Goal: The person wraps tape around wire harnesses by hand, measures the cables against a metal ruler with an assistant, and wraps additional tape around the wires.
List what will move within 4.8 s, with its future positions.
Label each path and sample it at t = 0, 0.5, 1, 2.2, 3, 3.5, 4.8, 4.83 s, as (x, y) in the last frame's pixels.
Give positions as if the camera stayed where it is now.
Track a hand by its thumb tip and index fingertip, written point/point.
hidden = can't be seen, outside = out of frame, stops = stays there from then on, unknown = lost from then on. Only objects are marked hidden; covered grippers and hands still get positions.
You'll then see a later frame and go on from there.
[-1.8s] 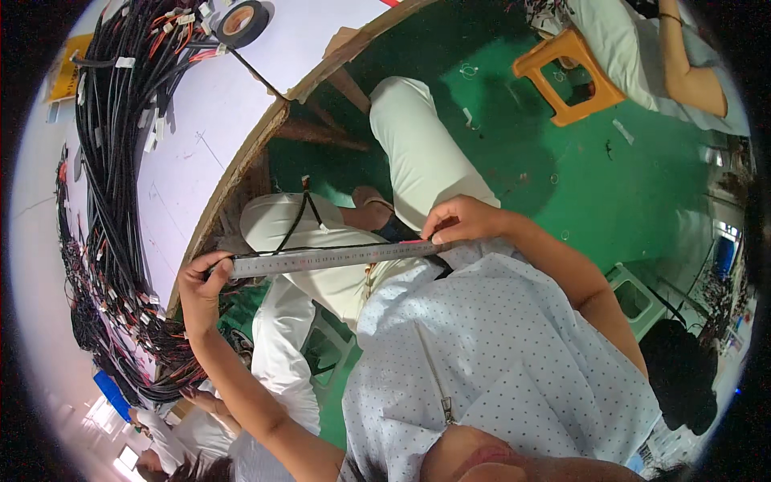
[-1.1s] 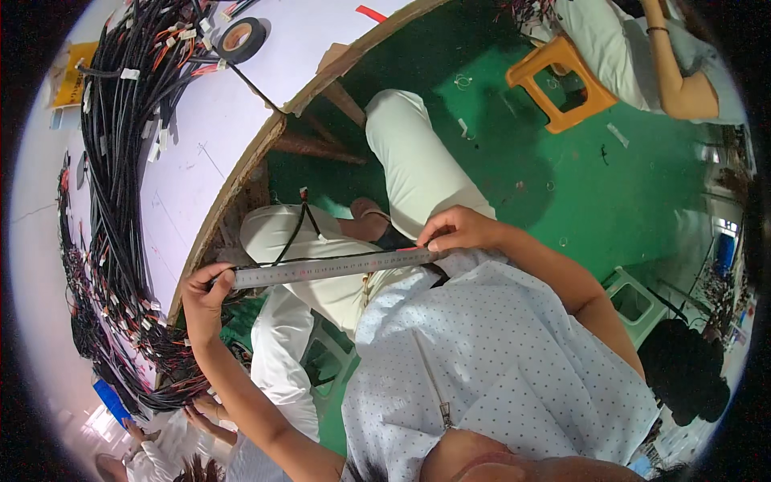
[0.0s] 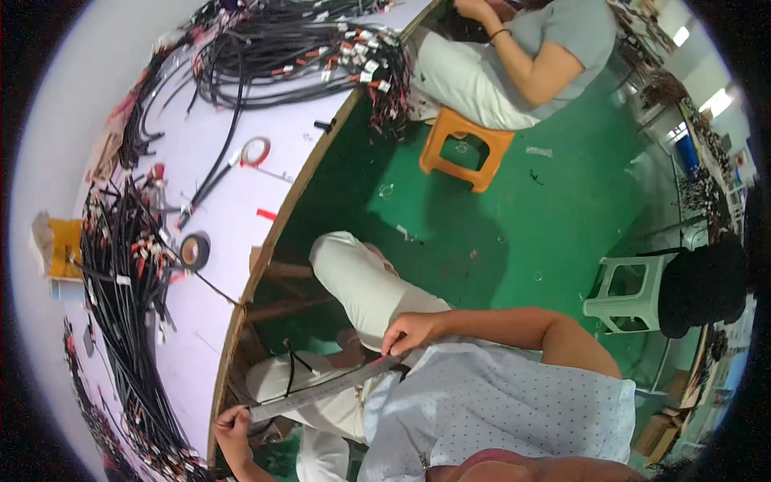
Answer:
metal ruler: (323, 389) (362, 290) (363, 283) (363, 289) (365, 290) (366, 289) (346, 303) (346, 303)
black branched wire harness: (295, 390) (330, 300) (332, 289) (327, 298) (331, 298) (332, 297) (309, 307) (309, 307)
left hand: (246, 412)/(245, 409) (281, 322)/(280, 318) (283, 315)/(281, 310) (288, 325)/(297, 309) (262, 299)/(296, 311) (263, 297)/(297, 310) (288, 311)/(297, 314) (288, 311)/(297, 316)
right hand: (395, 353)/(384, 352) (431, 256)/(422, 256) (428, 248)/(419, 247) (430, 246)/(422, 245) (430, 248)/(424, 248) (431, 249)/(425, 248) (429, 247)/(419, 237) (430, 247)/(419, 237)

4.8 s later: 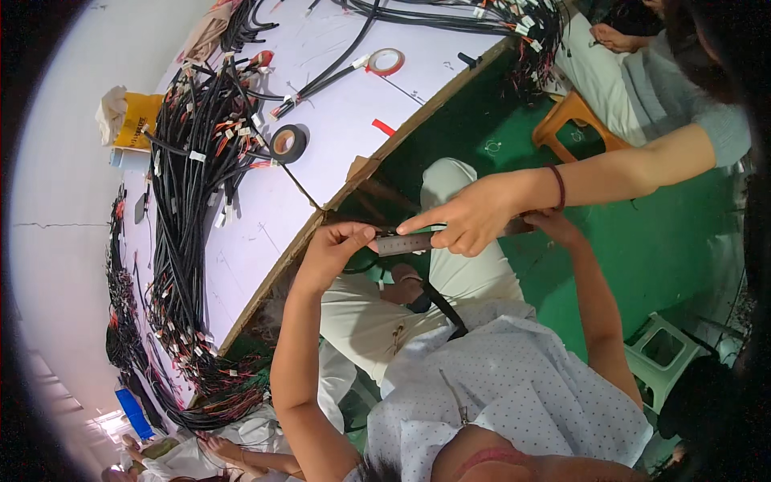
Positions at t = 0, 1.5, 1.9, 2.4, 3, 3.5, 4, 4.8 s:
metal ruler: (429, 242) (449, 250) (446, 253) (433, 259) (420, 271) (420, 277) stops
black branched wire harness: (390, 233) (398, 242) (394, 246) (366, 282) (377, 276) (383, 279) stops
left hand: (371, 231)/(378, 238) (374, 248)/(378, 242) (368, 256)/(371, 249) (358, 270)/(358, 260) (344, 293)/(344, 286) stops
right hand: (526, 221)/(519, 207) (514, 235)/(513, 236) (508, 239)/(509, 242) (494, 248)/(493, 240) (477, 236)/(472, 233) (487, 249)/(481, 247) stops

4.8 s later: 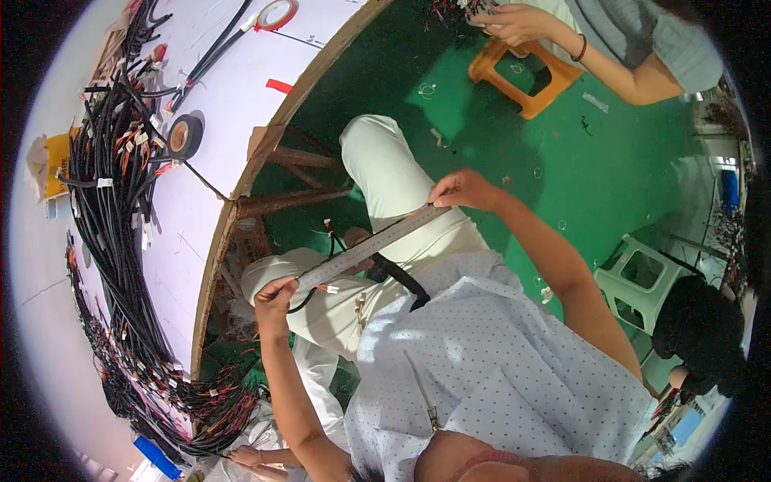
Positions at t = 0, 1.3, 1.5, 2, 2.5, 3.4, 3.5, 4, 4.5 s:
metal ruler: (371, 246) (370, 247) (370, 247) (371, 248) (372, 248) (369, 250) (367, 249) (362, 243) (357, 225)
black branched wire harness: (333, 255) (328, 266) (327, 267) (326, 269) (325, 274) (329, 274) (327, 280) (313, 279) (313, 263)
left hand: (294, 283)/(292, 277) (296, 286)/(295, 279) (297, 287)/(296, 280) (300, 287)/(298, 281) (303, 285)/(302, 281) (308, 286)/(306, 281) (303, 289)/(303, 281) (293, 273)/(294, 268) (289, 252)/(289, 246)
right hand: (438, 204)/(433, 201) (434, 204)/(428, 201) (433, 204)/(429, 201) (433, 201)/(428, 198) (432, 200)/(428, 198) (427, 201)/(423, 200) (427, 202)/(423, 200) (436, 188)/(437, 164) (451, 174)/(445, 161)

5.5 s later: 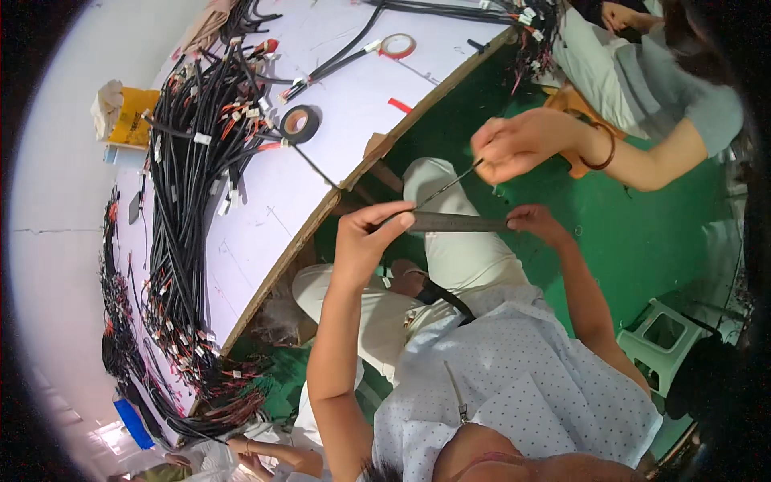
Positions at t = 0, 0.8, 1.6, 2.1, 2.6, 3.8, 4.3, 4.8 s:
metal ruler: (455, 223) (495, 193) (514, 214) (451, 228) (417, 250) stops
black branched wire harness: (416, 207) (644, 94) (666, 39) stops
left hand: (406, 218)/(407, 206) (466, 147)/(468, 135) (493, 165)/(496, 143) (469, 206)/(475, 197) (452, 209)/(456, 200) stops
right hand: (510, 222)/(508, 217) (523, 243)/(516, 245) (528, 251)/(520, 254) (494, 240)/(489, 249) (470, 236)/(475, 252) (471, 235)/(477, 246) stops

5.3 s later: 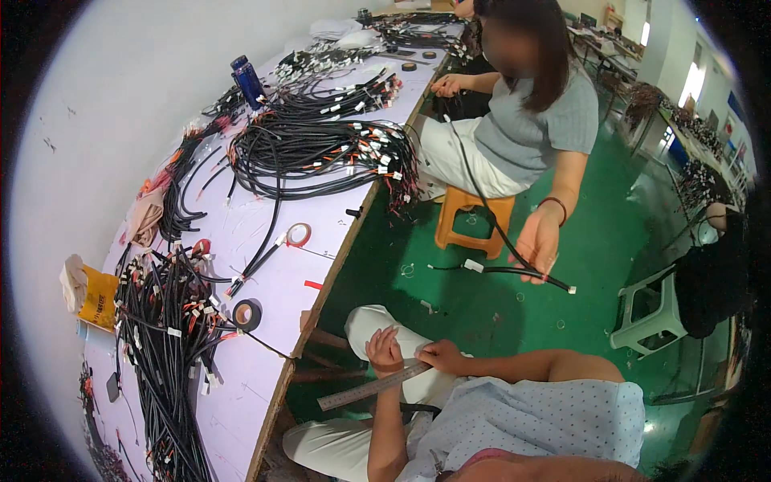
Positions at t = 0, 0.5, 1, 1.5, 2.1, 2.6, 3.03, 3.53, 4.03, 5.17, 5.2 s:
metal ruler: (376, 386) (376, 386) (376, 386) (376, 386) (376, 387) (376, 386) (372, 374) (288, 274) (282, 276) stops
black branched wire harness: (482, 196) (482, 196) (482, 196) (482, 196) (482, 196) (482, 196) (482, 196) (482, 196) (482, 196) (416, 310) (410, 319)
left hand: (394, 340)/(395, 331) (393, 340)/(395, 331) (394, 341)/(395, 332) (394, 341)/(395, 331) (395, 342)/(395, 332) (394, 340)/(394, 331) (395, 341)/(395, 333) (394, 346)/(392, 337) (395, 353)/(394, 347) (399, 340)/(405, 329) (394, 344)/(400, 333)
right hand: (417, 355)/(424, 359) (417, 354)/(423, 359) (417, 354)/(424, 359) (416, 353)/(429, 360) (417, 353)/(426, 359) (417, 355)/(424, 358) (416, 347)/(425, 360) (362, 312)/(351, 298) (301, 307)/(298, 284) (439, 331)/(435, 329) (433, 334)/(429, 331)

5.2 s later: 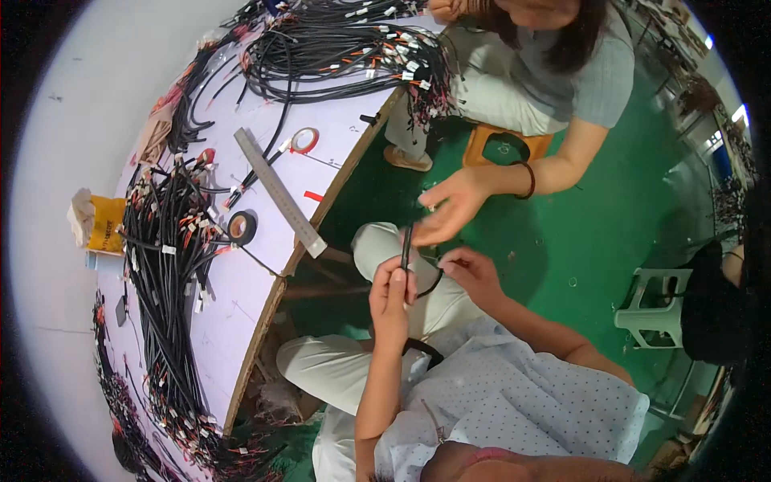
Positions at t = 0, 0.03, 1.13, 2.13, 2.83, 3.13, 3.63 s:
black branched wire harness: (406, 255) (401, 261) (239, 401) (236, 405) (235, 384) (240, 380) (226, 389)
left hand: (400, 270)/(409, 258) (393, 274)/(402, 262) (308, 348)/(311, 336) (312, 353)/(311, 348) (313, 338)/(318, 337) (315, 336)/(319, 333) (304, 339)/(308, 331)
right hand: (446, 265)/(443, 263) (440, 267)/(435, 263) (314, 322)/(307, 317) (315, 324)/(313, 326) (327, 323)/(314, 314) (334, 315)/(329, 317) (306, 222)/(301, 198)

